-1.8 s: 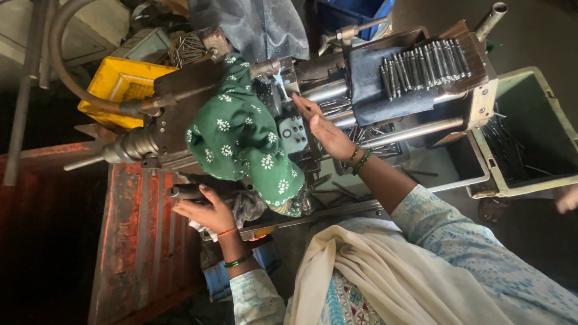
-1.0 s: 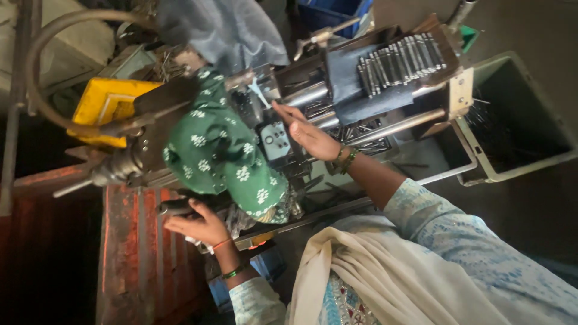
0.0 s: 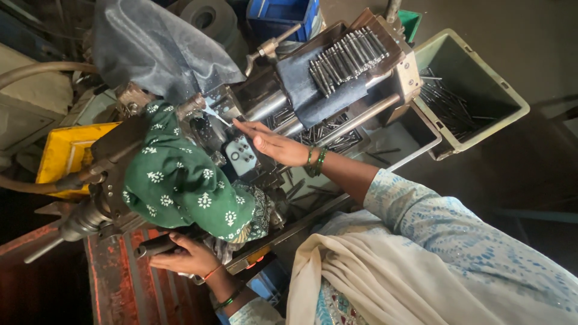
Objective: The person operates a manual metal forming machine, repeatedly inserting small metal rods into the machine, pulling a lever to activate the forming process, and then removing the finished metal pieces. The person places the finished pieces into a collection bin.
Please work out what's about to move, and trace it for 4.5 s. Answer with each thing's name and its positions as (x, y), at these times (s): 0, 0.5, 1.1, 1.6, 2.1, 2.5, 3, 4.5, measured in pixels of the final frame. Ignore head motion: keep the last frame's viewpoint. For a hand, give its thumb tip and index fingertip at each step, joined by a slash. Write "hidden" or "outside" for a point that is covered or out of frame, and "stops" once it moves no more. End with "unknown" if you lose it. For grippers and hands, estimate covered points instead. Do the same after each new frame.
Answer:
black machine lever handle: (155, 246) (160, 245) (160, 245) (160, 242) (159, 243) (157, 244) (154, 248) (151, 258)
small metal rod: (319, 82) (319, 82) (319, 82) (319, 82) (319, 82) (319, 82) (328, 95) (276, 125)
left hand: (172, 232)/(151, 244) (176, 233)/(149, 251) (174, 234)/(154, 247) (175, 231)/(148, 252) (175, 233)/(156, 244) (171, 233)/(156, 243) (169, 236)/(157, 245) (166, 245)/(147, 256)
right hand: (257, 140)/(237, 123) (263, 132)/(255, 115) (318, 59)/(324, 47) (343, 95)/(328, 57) (341, 99)/(324, 63) (339, 86)/(341, 63) (341, 102)/(341, 95) (275, 131)/(272, 123)

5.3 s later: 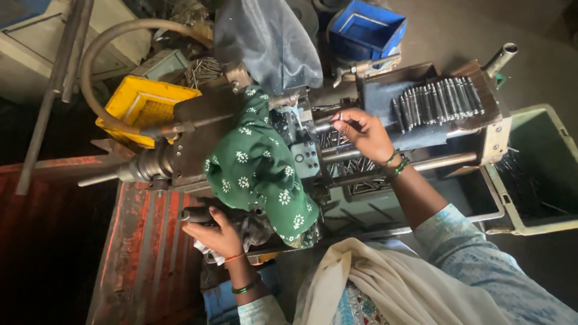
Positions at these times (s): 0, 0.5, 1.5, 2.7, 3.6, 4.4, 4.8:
black machine lever handle: (198, 215) (200, 213) (192, 215) (187, 221) (189, 223) (195, 220) (201, 214)
small metal rod: (340, 122) (340, 125) (337, 131) (328, 124) (329, 125) (332, 126) (310, 124)
left hand: (213, 208)/(191, 212) (216, 207)/(189, 214) (211, 207)/(190, 212) (205, 210)/(174, 217) (208, 211)/(174, 220) (213, 210)/(181, 216) (219, 203)/(191, 208)
right hand: (336, 126)/(334, 122) (337, 125)/(333, 121) (334, 127)/(332, 122) (325, 120)/(324, 118) (327, 122)/(324, 120) (328, 125)/(326, 121) (317, 125)/(319, 122)

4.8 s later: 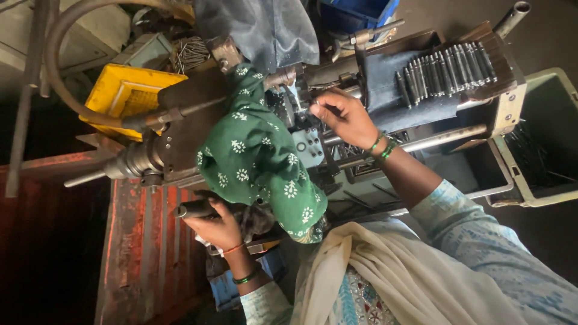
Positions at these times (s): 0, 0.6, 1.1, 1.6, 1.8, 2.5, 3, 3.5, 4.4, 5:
small metal rod: (307, 108) (302, 111) (310, 107) (322, 104) (307, 102) (292, 103) (296, 100) stops
right hand: (314, 111)/(316, 107) (305, 108)/(311, 111) (319, 102)/(321, 111) (342, 92)/(336, 87) (327, 98)/(321, 93) (316, 119)/(298, 103) (327, 128)/(306, 106) stops

